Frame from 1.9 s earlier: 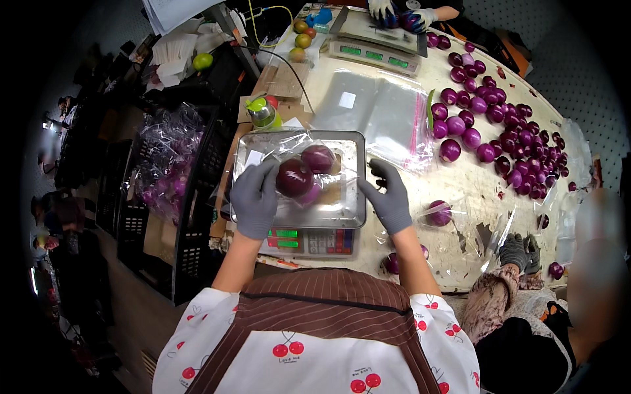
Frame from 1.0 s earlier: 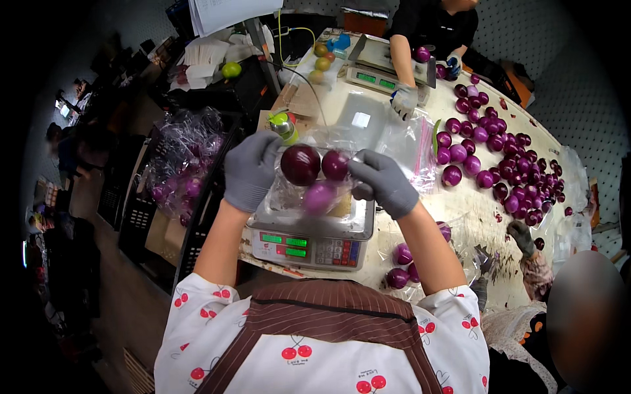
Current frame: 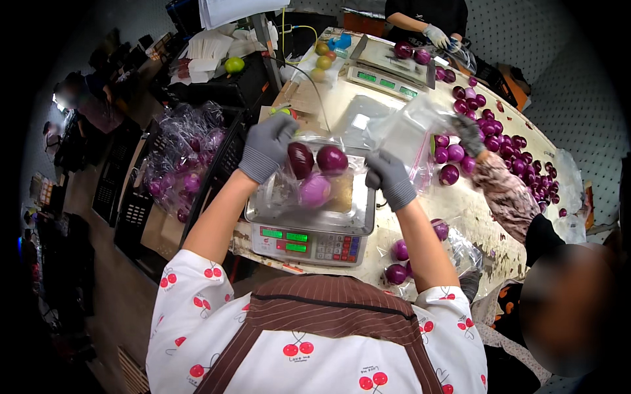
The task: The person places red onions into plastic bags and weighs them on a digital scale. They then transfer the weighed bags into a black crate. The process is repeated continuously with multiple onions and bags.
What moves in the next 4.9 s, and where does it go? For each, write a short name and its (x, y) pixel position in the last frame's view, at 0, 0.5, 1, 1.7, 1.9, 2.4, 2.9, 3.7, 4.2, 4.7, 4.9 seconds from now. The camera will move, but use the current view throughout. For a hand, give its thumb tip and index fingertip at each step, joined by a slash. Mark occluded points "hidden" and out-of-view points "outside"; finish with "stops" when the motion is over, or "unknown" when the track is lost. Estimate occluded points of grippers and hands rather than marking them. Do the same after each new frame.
clear plastic bag of red onions: (317, 170) (308, 178) (306, 176) (314, 180) (316, 186) (314, 187) (314, 177) (314, 183) (313, 181) (154, 166) (142, 169)
left hand: (294, 127)/(292, 126) (302, 146)/(303, 143) (299, 171)/(298, 160) (295, 211)/(303, 207) (298, 233)/(301, 223) (301, 205)/(290, 191) (256, 153)/(256, 148) (208, 194)/(209, 186) (325, 229)/(328, 199) (144, 155)/(135, 151) (140, 167)/(132, 157)
right hand: (365, 156)/(365, 166) (316, 182)/(325, 170) (312, 180)/(312, 174) (342, 233)/(347, 230) (355, 218)/(370, 200) (336, 184)/(339, 176) (369, 143)/(365, 144) (462, 195)/(457, 190) (352, 210)/(351, 210) (318, 199)/(316, 204) (313, 195)/(312, 202)

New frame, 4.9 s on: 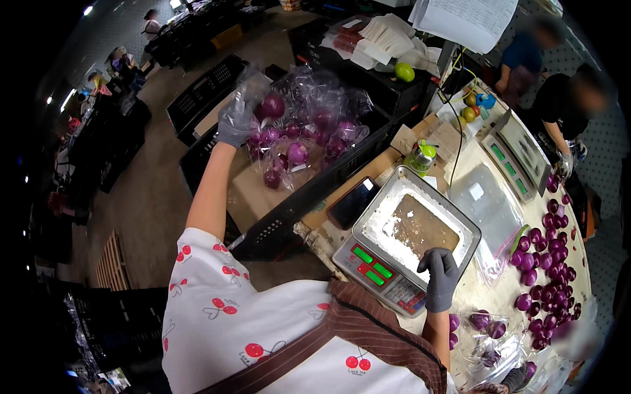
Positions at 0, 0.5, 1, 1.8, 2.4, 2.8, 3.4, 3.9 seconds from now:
clear plastic bag of red onions: (264, 113) (278, 129) (274, 140) (272, 135) hidden hidden hidden hidden
left hand: (262, 110)/(257, 94) (273, 110)/(272, 102) (269, 119)/(266, 112) (276, 204)/(287, 181) (294, 124)/(295, 121) (293, 117)/(292, 119) (291, 108)/(291, 112) (242, 137)/(244, 143)
right hand: (435, 253)/(428, 257) (426, 249)/(419, 253) (406, 244)/(402, 246) (407, 257)/(404, 257) (389, 254)/(387, 256) (390, 256)/(387, 258) (381, 254)/(380, 255) (384, 256)/(382, 257)

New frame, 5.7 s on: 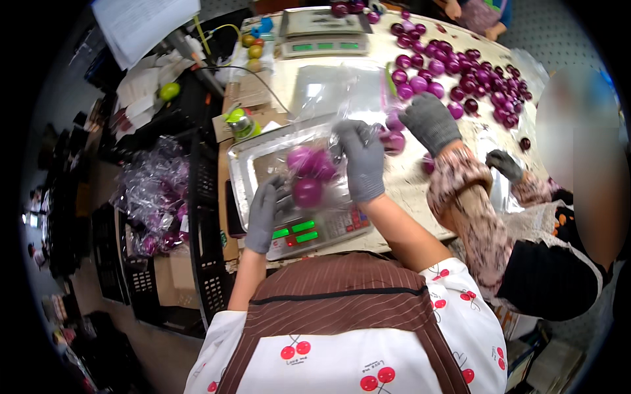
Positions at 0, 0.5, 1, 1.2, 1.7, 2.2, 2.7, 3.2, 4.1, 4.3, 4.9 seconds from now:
clear plastic bag of red onions: (312, 173) (290, 171) (290, 171) (290, 169) (289, 170) (291, 182) (282, 179) (272, 182) (283, 184) (291, 174) (293, 170)
small red onion: (324, 165) (307, 171) (307, 171) (306, 171) (305, 172) (316, 166) (305, 152) (447, 124) (455, 130) stops
large red onion: (455, 110) (455, 110) (455, 110) (455, 110) (455, 110) (455, 110) (455, 110) (455, 110) (386, 152) (327, 153) (317, 153)
left hand: (269, 187)/(277, 177) (175, 204)/(179, 196) (221, 190)/(222, 181) (276, 188)/(264, 171) (298, 190)/(263, 163) (263, 186)/(251, 163) (270, 174)/(258, 160) (261, 178)/(252, 164) (268, 180)/(251, 168) (270, 178)/(254, 163) (197, 191)/(187, 184)
right hand: (345, 126)/(337, 130) (434, 166)/(430, 165) (349, 184)/(364, 145) (367, 157)/(380, 131) (311, 151)/(307, 146) (343, 170)/(327, 166) (307, 166)/(303, 142) (439, 124)/(450, 117) (388, 172)/(379, 138) (325, 171)/(322, 143) (438, 151)/(434, 146)

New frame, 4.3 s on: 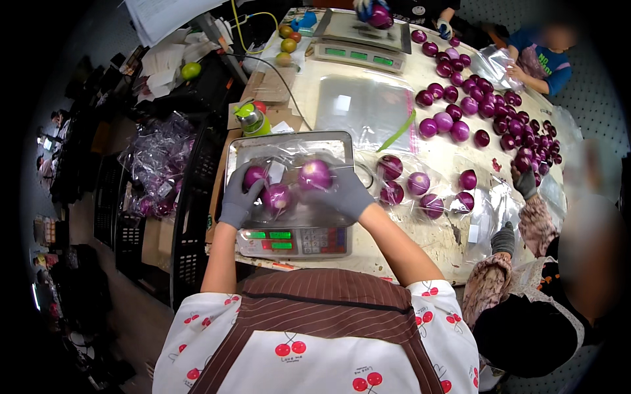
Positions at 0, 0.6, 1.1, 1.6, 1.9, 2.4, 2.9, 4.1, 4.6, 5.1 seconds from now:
clear plastic bag of red onions: (280, 185) (279, 184) (291, 185) (282, 182) (280, 183) (288, 176) (280, 181) (288, 174) (276, 175) (246, 166)
left hand: (262, 182)/(251, 164) (188, 182)/(181, 173) (274, 180)/(276, 165) (295, 209)/(278, 175) (294, 194)/(285, 175) (287, 191)/(288, 175) (231, 141)/(244, 141) (311, 197)/(274, 162) (256, 139)/(261, 133) (177, 122)/(196, 115)
right hand: (308, 194)/(317, 163) (432, 203)/(430, 196) (326, 178)/(329, 171) (315, 176)/(318, 180) (343, 185)/(346, 161) (355, 167)/(357, 163) (304, 99)/(309, 108) (290, 129)/(294, 153) (372, 137)/(360, 138) (265, 129)/(275, 109)

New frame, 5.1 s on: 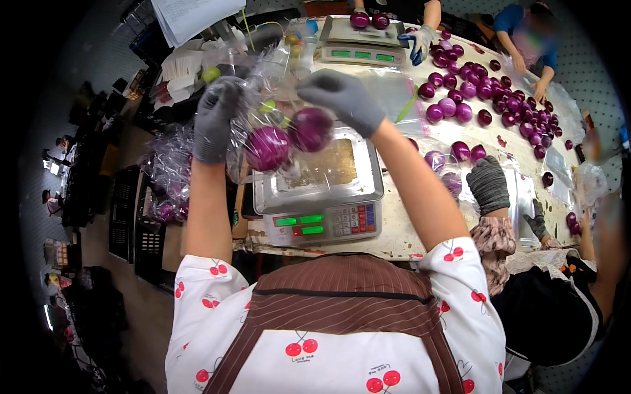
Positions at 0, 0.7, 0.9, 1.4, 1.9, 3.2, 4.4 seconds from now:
clear plastic bag of red onions: (283, 136) (293, 137) (299, 153) (307, 169) (171, 188) (207, 207) hidden
left hand: (224, 87)/(241, 84) (252, 80)/(261, 81) (244, 102)/(250, 100) (312, 155)/(308, 137) (151, 169)/(152, 163) (204, 214)/(198, 217) (318, 171)/(319, 163)
right hand: (303, 97)/(307, 85) (335, 84)/(333, 89) (322, 98)/(320, 102) (308, 107)/(303, 107) (304, 110)/(301, 121) (359, 147)/(356, 155) (414, 103)/(422, 111)

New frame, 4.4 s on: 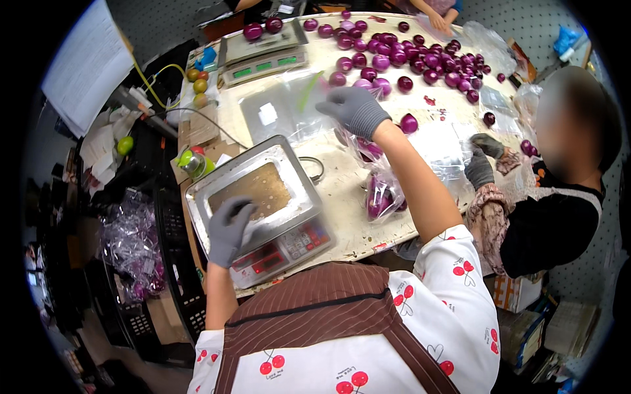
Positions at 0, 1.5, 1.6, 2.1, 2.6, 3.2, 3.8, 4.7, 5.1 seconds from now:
clear plastic bag of red onions: (367, 144) (248, 183) (249, 183) (250, 188) (252, 180) (255, 180) (247, 187) (243, 198) (139, 263)
left hand: (250, 208)/(248, 200) (283, 207)/(286, 196) (274, 217)/(274, 213) (286, 252)/(286, 248) (283, 235)/(282, 231) (289, 238)/(288, 234) (298, 235)/(296, 232) (275, 193)/(261, 174) (107, 269)/(92, 257)
right hand: (321, 104)/(333, 108) (311, 171)/(311, 165) (338, 155)/(337, 151) (284, 203)/(275, 187) (269, 166)/(267, 150) (278, 204)/(274, 179) (265, 196)/(267, 165) (284, 195)/(283, 197) (289, 193)/(290, 204)

